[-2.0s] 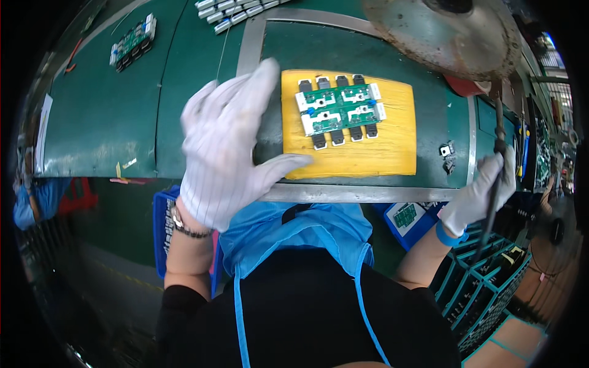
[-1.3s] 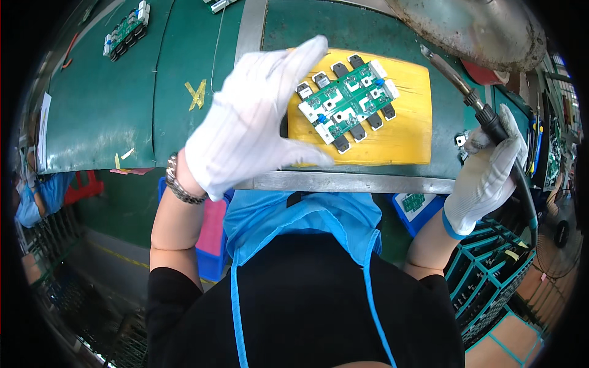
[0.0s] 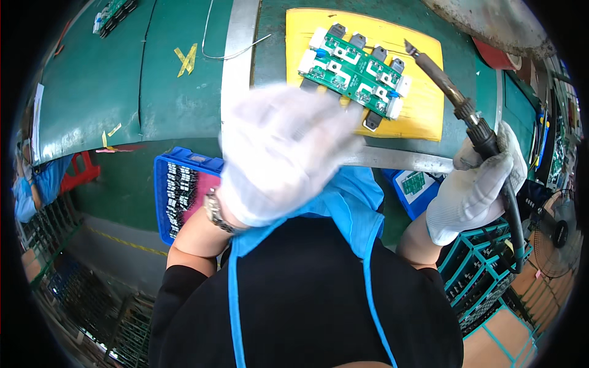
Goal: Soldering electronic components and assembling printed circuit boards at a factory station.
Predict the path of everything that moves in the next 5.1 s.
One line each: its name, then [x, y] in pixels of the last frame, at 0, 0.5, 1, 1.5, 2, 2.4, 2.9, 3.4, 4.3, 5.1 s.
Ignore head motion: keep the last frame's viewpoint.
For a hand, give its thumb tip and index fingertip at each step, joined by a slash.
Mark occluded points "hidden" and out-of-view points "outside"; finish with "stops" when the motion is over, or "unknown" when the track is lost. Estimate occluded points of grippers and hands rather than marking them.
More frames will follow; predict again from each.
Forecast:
green circuit board with eight black transistors: [355, 75] [379, 77] [346, 75] [362, 73] [358, 75] [359, 77] outside outside [112, 1] [112, 1]
soldering iron: [479, 131] [507, 162] [540, 129] [532, 110] [534, 123] stops
left hand: [336, 146]/[349, 118] [352, 114]/[362, 26] [290, 84]/[320, 9] [315, 91]/[324, 16] [322, 70]/[307, 25] [326, 73]/[309, 33] [108, 24]/[114, 15] [104, 11]/[100, 20] unknown
right hand: [504, 155]/[496, 130] [532, 187]/[522, 153] [547, 146]/[543, 126] [533, 123]/[529, 109] [514, 141]/[514, 125] [521, 153]/[519, 136] [513, 149]/[513, 134] [510, 147]/[511, 132] stops

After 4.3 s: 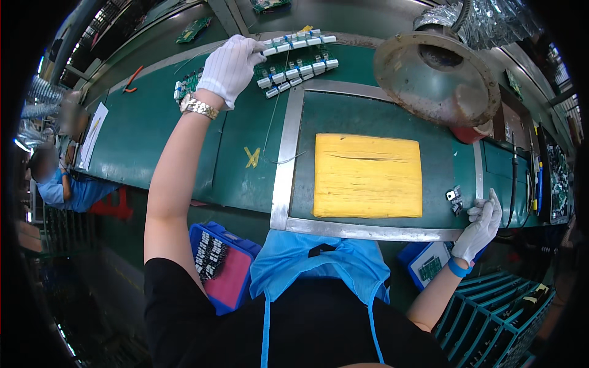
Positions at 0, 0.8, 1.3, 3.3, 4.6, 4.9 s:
large green circuit board panel: [296, 41] [280, 56] [250, 54] [346, 174] [342, 166] [341, 166]
left hand: [260, 56]/[258, 47] [237, 71]/[240, 66] [225, 79]/[229, 81] [353, 257]/[361, 253] [342, 218]/[365, 207] [343, 218]/[366, 206]
right hand: [491, 203]/[492, 189] [491, 199]/[491, 186] [491, 202]/[492, 189] [393, 221]/[388, 194] stops

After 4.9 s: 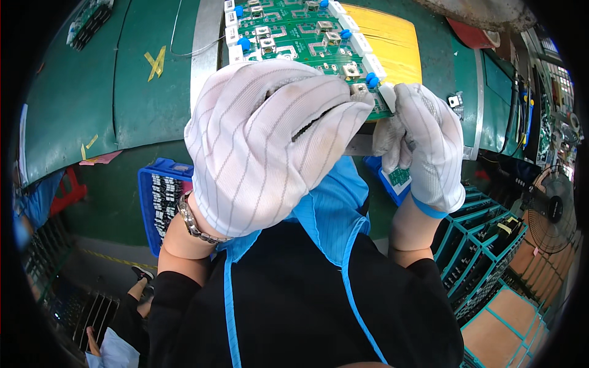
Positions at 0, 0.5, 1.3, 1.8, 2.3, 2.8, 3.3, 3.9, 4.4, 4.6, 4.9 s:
soldering iron: [514, 92] [514, 92] [514, 92] [515, 98] [529, 136] [401, 44] [352, 22] [407, 62] [361, 87] [367, 84] [372, 77]
large green circuit board panel: [299, 44] [287, 32] outside [318, 87] [321, 73] [340, 94] [317, 95] [329, 99] stops
thin solder wire: [172, 48] [172, 48] [172, 48] [172, 48] [172, 48] [172, 48] [172, 48] [196, 38] [214, 56] [162, 38] [234, 28]
left hand: [310, 129]/[353, 106] [308, 110]/[368, 85] unknown
right hand: [390, 134]/[379, 90] [405, 100]/[369, 102] [514, 111]/[491, 88] [520, 113]/[516, 108] [538, 151]/[538, 137] [425, 93]/[426, 57] [362, 82]/[363, 39] [408, 104]/[428, 68] [403, 100]/[391, 67] [410, 95]/[395, 63] [415, 90]/[394, 58]

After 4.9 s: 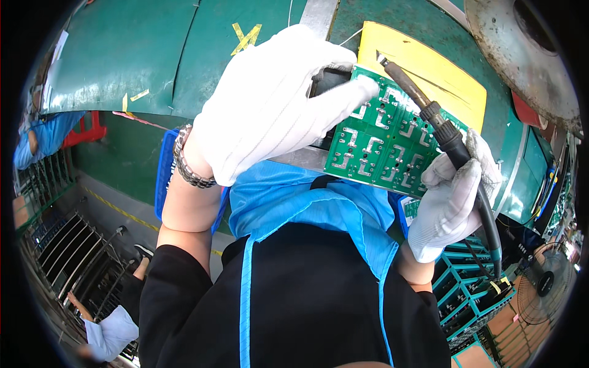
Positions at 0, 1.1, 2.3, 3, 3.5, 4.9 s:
soldering iron: [447, 136] [440, 149] [502, 171] [544, 232] [547, 168] [551, 175]
large green circuit board panel: [396, 135] [392, 138] [392, 138] [399, 142] [438, 72] [419, 101]
thin solder wire: [345, 40] [318, 53] [257, 32] outside stops
left hand: [343, 87]/[356, 67] [284, 69]/[307, 54] [252, 54]/[258, 17] [333, 102]/[315, 97] [307, 44]/[295, 67] [360, 101]/[371, 84]
right hand: [481, 168]/[470, 127] [455, 173]/[466, 153] [519, 193]/[517, 170] [541, 237]/[542, 230] [547, 168]/[547, 155] [447, 184]/[459, 166]

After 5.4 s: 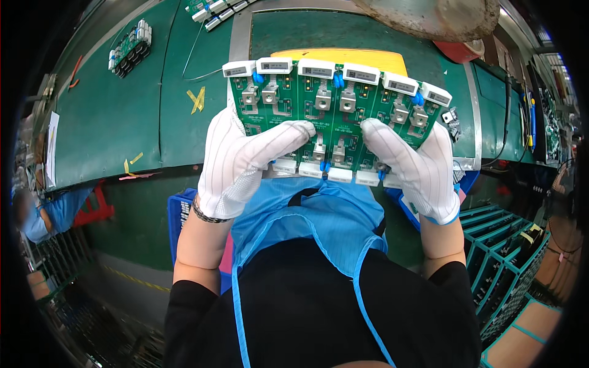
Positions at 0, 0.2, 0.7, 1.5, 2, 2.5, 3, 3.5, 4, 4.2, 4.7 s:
large green circuit board panel: [335, 120] [332, 122] [326, 150] [167, 118] [186, 118] hidden hidden hidden hidden hidden hidden
small green circuit board: hidden hidden [414, 161] [252, 51] [230, 50] stops
small green circuit board: hidden hidden hidden hidden hidden [243, 94] [205, 110] [218, 129] [227, 124] [237, 121] [237, 121]
small green circuit board: hidden hidden hidden hidden hidden [145, 113] [144, 95] stops
small black transistor: hidden hidden hidden hidden hidden hidden hidden hidden [451, 123] [452, 124] [407, 136]
small black transistor: hidden hidden hidden hidden hidden hidden hidden hidden [455, 129] [457, 129] [416, 132]
left hand: [292, 142]/[307, 126] [286, 147]/[302, 132] [303, 172]/[310, 129] [166, 143]/[163, 116] [187, 129]/[188, 106] [130, 106]/[144, 98] [167, 103]/[142, 74] [227, 179]/[222, 142] [186, 99]/[184, 81] [192, 93]/[182, 69] [391, 145]/[403, 115]
right hand: [377, 147]/[356, 123] [371, 157]/[354, 127] [377, 178]/[372, 165] [244, 53]/[266, 8] [218, 143]/[211, 100] [230, 129]/[223, 103] [226, 116]/[235, 64] [459, 126]/[473, 111] [452, 128]/[466, 112] [450, 131]/[466, 110] [413, 140]/[424, 103]

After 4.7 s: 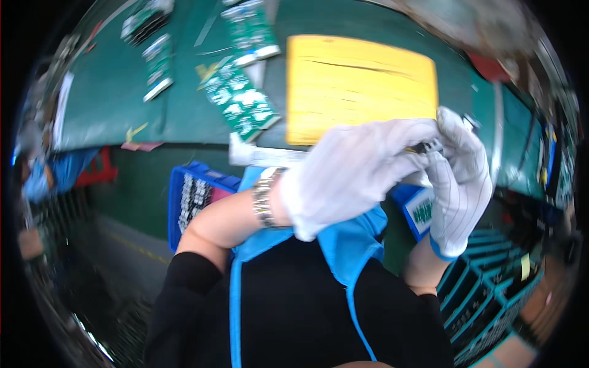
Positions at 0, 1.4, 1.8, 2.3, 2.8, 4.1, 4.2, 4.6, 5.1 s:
small black transistor: [423, 148] [206, 92] [224, 88] [222, 98] [220, 98] [222, 98] [222, 97] [218, 101] [217, 102]
small black transistor: [434, 145] [273, 70] [262, 71] [256, 74] [253, 73] [267, 72] [267, 71] [263, 72] [261, 74]
left hand: [405, 156]/[423, 125] [198, 100]/[186, 82] [212, 93]/[216, 80] [209, 94]/[216, 85] [205, 96]/[212, 89] [212, 93]/[212, 89] [211, 93]/[212, 89] [207, 98]/[210, 89] [205, 100]/[210, 87]
right hand: [429, 153]/[448, 116] [280, 76]/[280, 57] [276, 64]/[271, 58] [258, 68]/[260, 58] [256, 57]/[265, 53] [260, 63]/[280, 43] [260, 64]/[281, 44] [259, 64]/[275, 46] [258, 65]/[275, 48]

